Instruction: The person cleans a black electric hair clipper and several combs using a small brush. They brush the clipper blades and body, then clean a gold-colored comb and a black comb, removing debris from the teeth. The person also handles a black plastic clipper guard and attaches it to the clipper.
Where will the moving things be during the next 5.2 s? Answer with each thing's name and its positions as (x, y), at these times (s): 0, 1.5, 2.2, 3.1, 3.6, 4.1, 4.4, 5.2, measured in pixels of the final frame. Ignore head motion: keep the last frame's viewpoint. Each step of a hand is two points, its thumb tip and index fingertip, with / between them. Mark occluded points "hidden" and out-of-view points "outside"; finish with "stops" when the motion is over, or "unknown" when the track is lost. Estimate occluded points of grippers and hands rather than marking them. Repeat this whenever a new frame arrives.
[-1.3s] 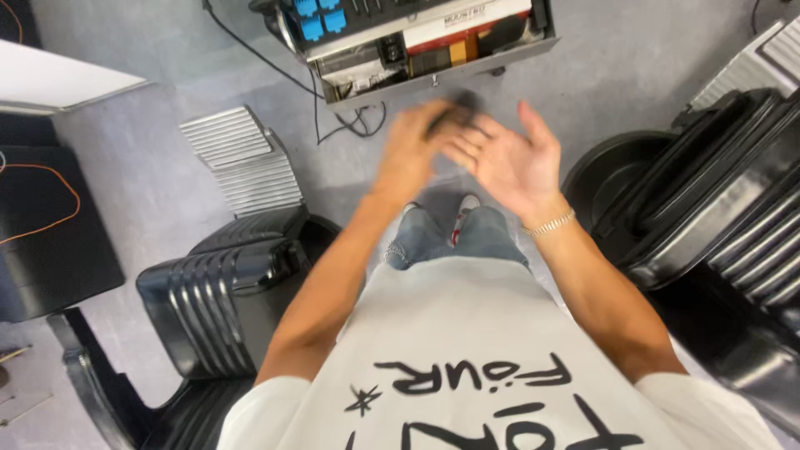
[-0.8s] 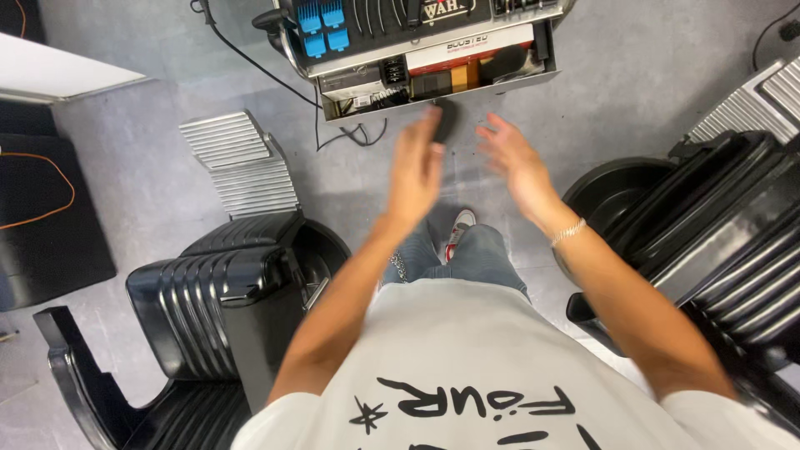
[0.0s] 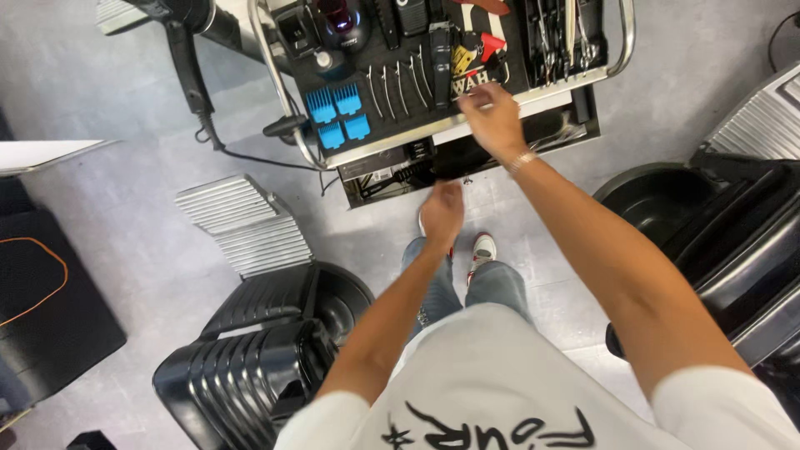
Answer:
metal trolley drawer: (468, 169) (453, 124) stops
black hair clipper: (441, 63) (400, 173) (426, 62) (415, 72) (415, 72) (415, 72) (415, 72) hidden
gold clipper blade: (464, 59) (464, 59) (455, 52) (485, 94) (436, 155) (381, 201) (364, 240) (468, 443)
small black cleaning brush: hidden hidden hidden (478, 73) (478, 73) (462, 73) (455, 73) (482, 408)
left hand: (460, 184)/(455, 187) (431, 171)/(416, 166) (449, 53)/(420, 51) (468, 122)/(457, 88) (435, 179)/(432, 143) (379, 220)/(384, 183) (363, 255)/(380, 202) (456, 399)/(455, 339)
right hand: (457, 93)/(468, 89) (469, 77)/(481, 63) (446, 74)/(468, 49) (474, 124)/(489, 91) (446, 183)/(451, 139) (461, 80)/(472, 71) (452, 80)/(461, 76) (487, 409)/(490, 432)

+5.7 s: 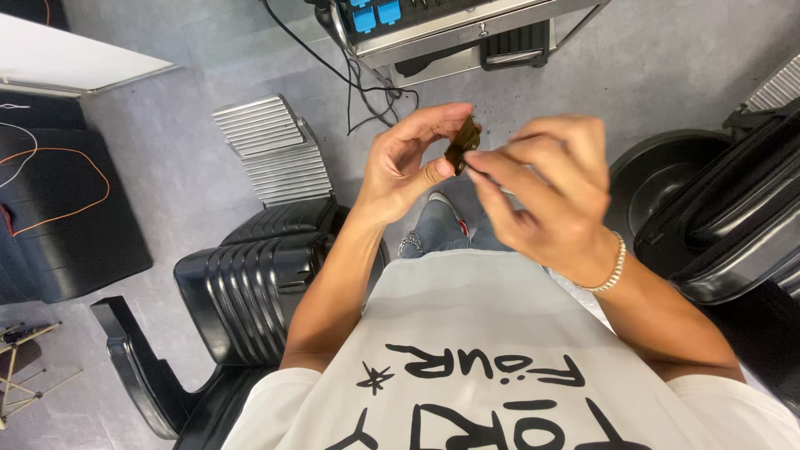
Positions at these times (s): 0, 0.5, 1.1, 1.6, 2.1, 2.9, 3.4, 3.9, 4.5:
gold clipper blade: (462, 145) (461, 145) (461, 132) (455, 123) (437, 118) (463, 141) (470, 141) (468, 127) (454, 135)
small black cleaning brush: (472, 162) (483, 152) (491, 145) (488, 132) (458, 146) (483, 135) (487, 127) (512, 122) (468, 134)
left hand: (455, 169)/(459, 112) (454, 174)/(456, 113) (471, 156)/(443, 114) (469, 152)/(436, 111) (450, 152)/(413, 96) (462, 182)/(453, 112) (466, 176)/(454, 114) (471, 154)/(451, 104) (455, 173)/(440, 107)
right hand: (477, 152)/(481, 140) (486, 157)/(487, 141) (490, 142)/(500, 123) (490, 126)/(497, 106) (486, 145)/(489, 129) (502, 136)/(506, 122) (501, 131)/(507, 115) (504, 131)/(511, 116) (490, 123)/(496, 106)

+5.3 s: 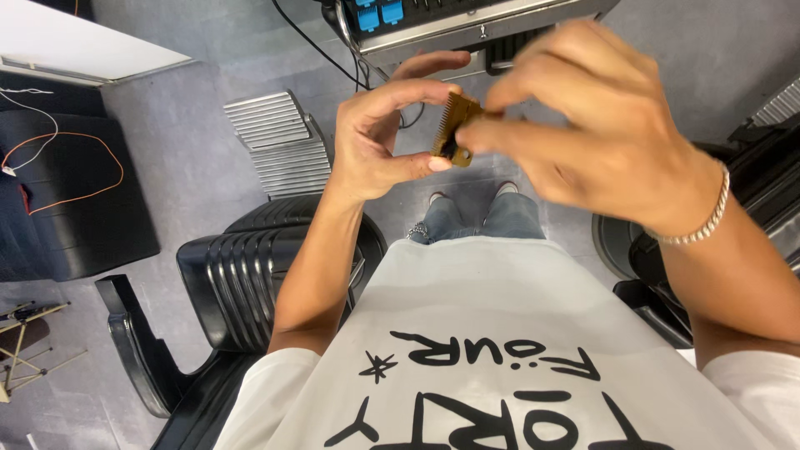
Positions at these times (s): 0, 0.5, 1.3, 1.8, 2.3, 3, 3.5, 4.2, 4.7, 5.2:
gold clipper blade: (456, 129) (460, 126) (473, 122) (468, 123) (472, 128) (477, 122) (488, 119) (489, 120) (483, 116) (477, 108)
small black cleaning brush: (458, 145) (483, 132) (493, 97) (507, 75) (476, 131) (534, 80) (553, 75) (524, 119) (550, 68) (509, 126)
left hand: (448, 168)/(450, 96) (452, 167)/(447, 91) (463, 159)/(454, 95) (462, 160)/(455, 91) (463, 169)/(461, 95) (470, 164)/(463, 92) (480, 157)/(468, 94) (490, 152)/(472, 97) (482, 150)/(464, 94) (475, 138)/(455, 86)
right hand: (523, 111)/(491, 121) (508, 129)/(503, 115) (510, 116)/(511, 101) (516, 113)/(513, 93) (509, 125)/(509, 109) (527, 104)/(531, 82) (542, 71)/(555, 65) (505, 106)/(513, 99) (530, 68)/(539, 60) (508, 116)/(514, 108)

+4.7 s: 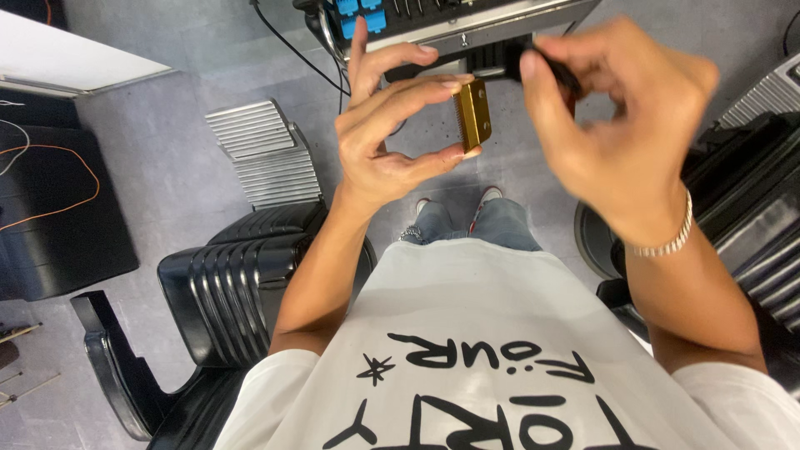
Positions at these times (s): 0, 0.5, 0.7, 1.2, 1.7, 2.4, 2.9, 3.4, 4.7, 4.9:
gold clipper blade: (474, 115) (468, 108) (461, 109) (469, 127) (475, 106) (481, 109) (415, 62) (494, 39) (495, 15) (495, 15)
small black cleaning brush: (540, 66) (501, 123) (522, 84) (492, 154) (569, 61) (499, 103) (583, 52) (528, 37) hidden hidden
left hand: (473, 149)/(455, 93) (466, 137)/(447, 85) (457, 142)/(440, 84) (460, 168)/(451, 98) (476, 141)/(461, 66) (480, 142)/(470, 31) (411, 59)/(420, 30) (489, 20)/(496, 10) (430, 47)/(426, 58) (427, 48)/(425, 56)
right hand: (521, 67)/(529, 59) (500, 114)/(506, 106) (508, 98)/(509, 87) (499, 129)/(497, 113) (574, 62)/(576, 39) (495, 117)/(493, 109) (592, 48)/(597, 44) (505, 28)/(511, 22) outside outside

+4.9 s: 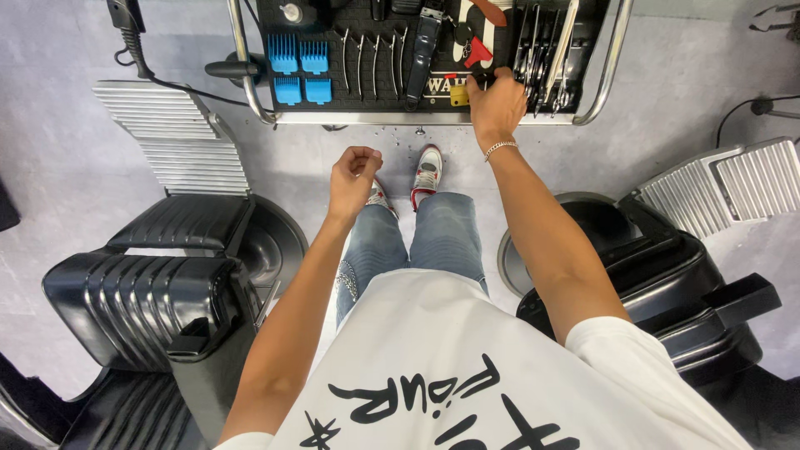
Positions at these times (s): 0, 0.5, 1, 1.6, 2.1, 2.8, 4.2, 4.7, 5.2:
small black cleaning brush: hidden hidden (448, 219) (405, 273) (442, 275) outside outside outside outside
black slotted clipper blade: (485, 77) (478, 73) (401, 178) (350, 234) (307, 296) outside outside outside outside
left hand: (379, 152)/(376, 153) (377, 156)/(378, 152) (395, 201)/(404, 160) (353, 267)/(348, 213) (292, 323)/(328, 272) outside outside outside outside
right hand: (469, 77)/(496, 72) (463, 73)/(487, 69) (401, 202)/(403, 176) (358, 253)/(359, 223) (445, 226)/(427, 255) outside outside outside outside

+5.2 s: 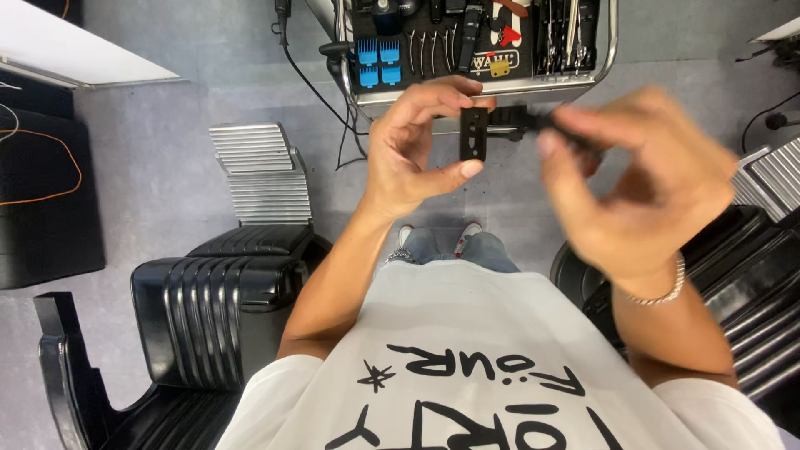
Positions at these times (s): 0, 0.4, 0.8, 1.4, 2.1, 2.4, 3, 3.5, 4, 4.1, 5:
small black cleaning brush: (544, 125) (536, 118) (602, 117) (525, 165) (531, 131) (538, 114) (565, 91) (581, 76) (600, 113) (593, 116) (578, 122)
black slotted clipper blade: (474, 134) (487, 133) (518, 122) (526, 137) (525, 128) (527, 131) (525, 128) (524, 118) (492, 84) (496, 92) (502, 117)
left hand: (479, 172)/(467, 110) (488, 174)/(482, 106) (515, 162)/(523, 87) (503, 170)/(532, 50) (502, 159)/(527, 48) (492, 157)/(535, 52) (497, 164)/(525, 53) (511, 155)/(537, 54) (492, 122)/(497, 61) (488, 127)/(497, 73) (481, 145)/(512, 97)
right hand: (535, 135)/(548, 112) (548, 131)/(561, 112) (595, 129)/(609, 103) (540, 156)/(536, 150) (559, 139)/(553, 131) (569, 124)/(558, 115) (568, 123)/(562, 114) (591, 111)/(590, 103) (596, 125)/(610, 104) (580, 128)/(598, 105) (551, 136)/(569, 124)

